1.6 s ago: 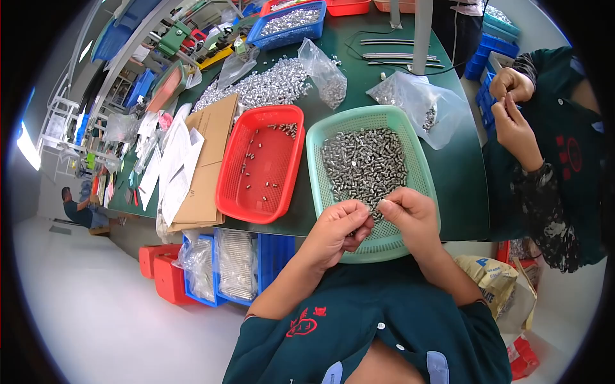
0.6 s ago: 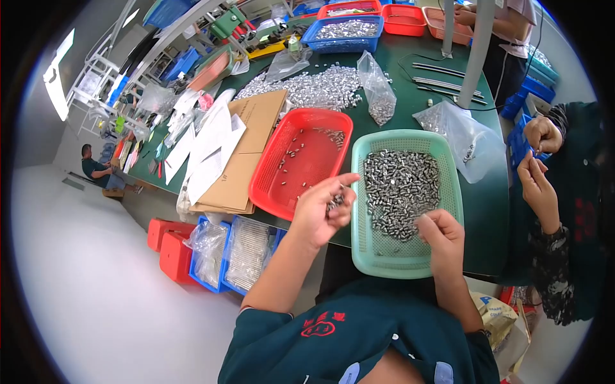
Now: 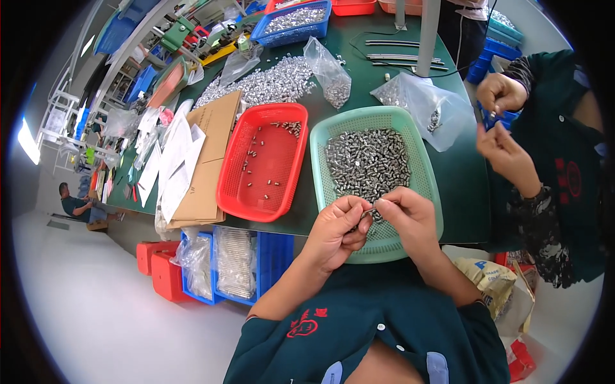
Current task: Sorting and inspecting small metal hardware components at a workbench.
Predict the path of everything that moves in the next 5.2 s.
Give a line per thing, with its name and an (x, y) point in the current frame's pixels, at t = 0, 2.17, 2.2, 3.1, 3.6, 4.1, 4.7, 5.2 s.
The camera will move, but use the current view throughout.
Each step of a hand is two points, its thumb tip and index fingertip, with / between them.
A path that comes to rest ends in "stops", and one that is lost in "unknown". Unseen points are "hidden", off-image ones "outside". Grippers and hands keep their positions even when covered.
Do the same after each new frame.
handful of small metal parts: (357, 221) hidden hidden (343, 217) (351, 232) (349, 240) (353, 241) (350, 207)
left hand: (356, 204)/(365, 209) (361, 210)/(366, 212) (363, 210)/(367, 212) (344, 195)/(358, 200) (358, 206)/(375, 200) (361, 215)/(381, 205) (367, 218)/(382, 201) (347, 190)/(359, 193)
right hand: (380, 204)/(380, 207) (377, 210)/(382, 212) (375, 212)/(381, 213) (392, 198)/(400, 200) (388, 202)/(390, 209) (385, 207)/(382, 214) (376, 218)/(377, 222) (399, 192)/(395, 197)

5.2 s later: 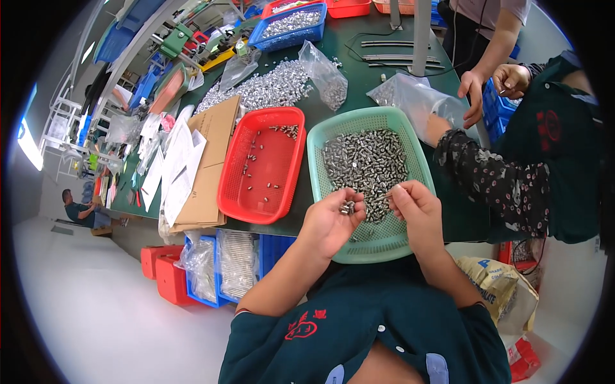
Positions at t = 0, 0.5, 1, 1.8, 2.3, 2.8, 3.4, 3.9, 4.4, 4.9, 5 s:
handful of small metal parts: (347, 207) (351, 222) (353, 219) (348, 212) (349, 223) (348, 209) (343, 214) (355, 220) (355, 222) (358, 228) (357, 231)
left hand: (344, 191)/(356, 193) (350, 200)/(362, 203) (352, 204)/(359, 204) (359, 206)/(358, 211) (348, 203)/(359, 207) (356, 204)/(362, 205) (358, 208)/(359, 211) (354, 198)/(370, 199) (358, 208)/(371, 202) (361, 208)/(375, 205) (362, 208)/(376, 204)
right hand: (394, 191)/(391, 196) (389, 202)/(391, 202) (380, 201)/(383, 202) (373, 212)/(376, 209) (385, 203)/(390, 205) (383, 204)/(388, 205) (379, 212)/(385, 209) (388, 197)/(386, 204) (381, 206)/(383, 209) (378, 217)/(383, 216) (375, 217)/(381, 218)

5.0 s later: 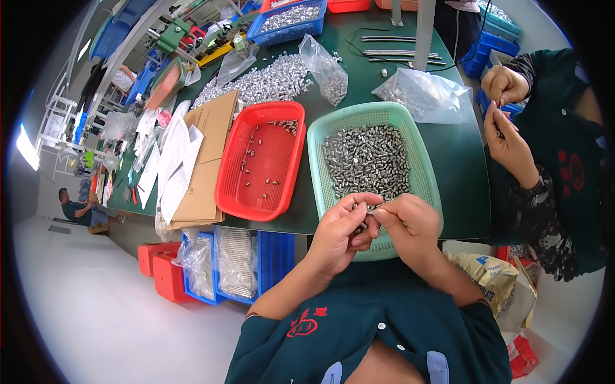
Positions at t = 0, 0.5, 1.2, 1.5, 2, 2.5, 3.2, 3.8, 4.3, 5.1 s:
handful of small metal parts: (359, 228) (359, 215) (349, 222) (345, 223) (353, 222) (357, 219) (352, 216) (355, 219) (347, 206) hidden
left hand: (365, 205)/(378, 201) (366, 196)/(374, 197) (357, 190)/(376, 189) (350, 193)/(365, 202) (355, 195)/(367, 204) (357, 188)/(370, 192) (350, 194)/(364, 195) (353, 192)/(360, 200) (358, 195)/(360, 200) (357, 202)/(361, 213)
right hand: (378, 214)/(384, 214) (398, 193)/(406, 205) (389, 198)/(395, 205) (386, 199)/(391, 206) (376, 208)/(384, 211) (383, 192)/(386, 205) (388, 201)/(400, 207) (377, 208)/(386, 212) (377, 209)/(387, 212) (394, 195)/(401, 205)

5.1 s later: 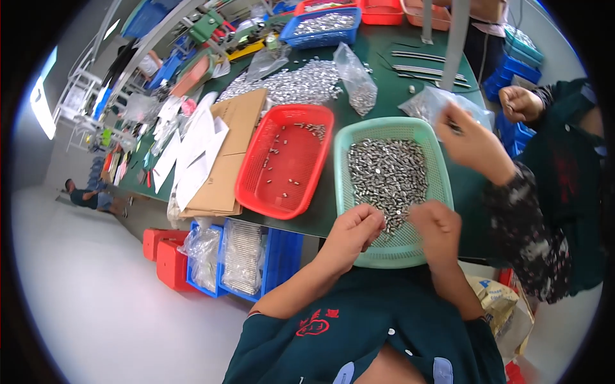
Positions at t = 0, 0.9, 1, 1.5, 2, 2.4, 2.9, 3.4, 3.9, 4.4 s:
left hand: (378, 212)/(380, 223) (373, 194)/(375, 237) (376, 196)/(378, 238) (381, 198)/(384, 238) (374, 212)/(384, 214) (379, 211)/(386, 216) (386, 212)/(387, 223) (393, 232)/(389, 247) (389, 223)/(388, 245) (367, 214)/(372, 210)
right hand: (414, 209)/(419, 219) (402, 214)/(405, 221) (403, 216)/(407, 221) (403, 216)/(406, 226) (410, 219)/(418, 225) (399, 225)/(407, 229) (406, 221)/(413, 225) (405, 224)/(407, 233) (400, 223)/(400, 239) (409, 215)/(422, 222)

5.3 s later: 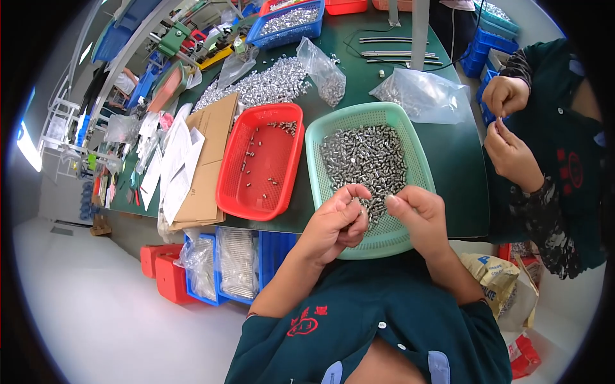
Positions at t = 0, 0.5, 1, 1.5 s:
left hand: (360, 202)/(368, 196) (361, 204)/(372, 198) (362, 203)/(375, 205) (354, 200)/(358, 228)
right hand: (388, 202)/(395, 211) (376, 211)/(385, 213) (376, 210)/(385, 218) (386, 202)/(393, 211)

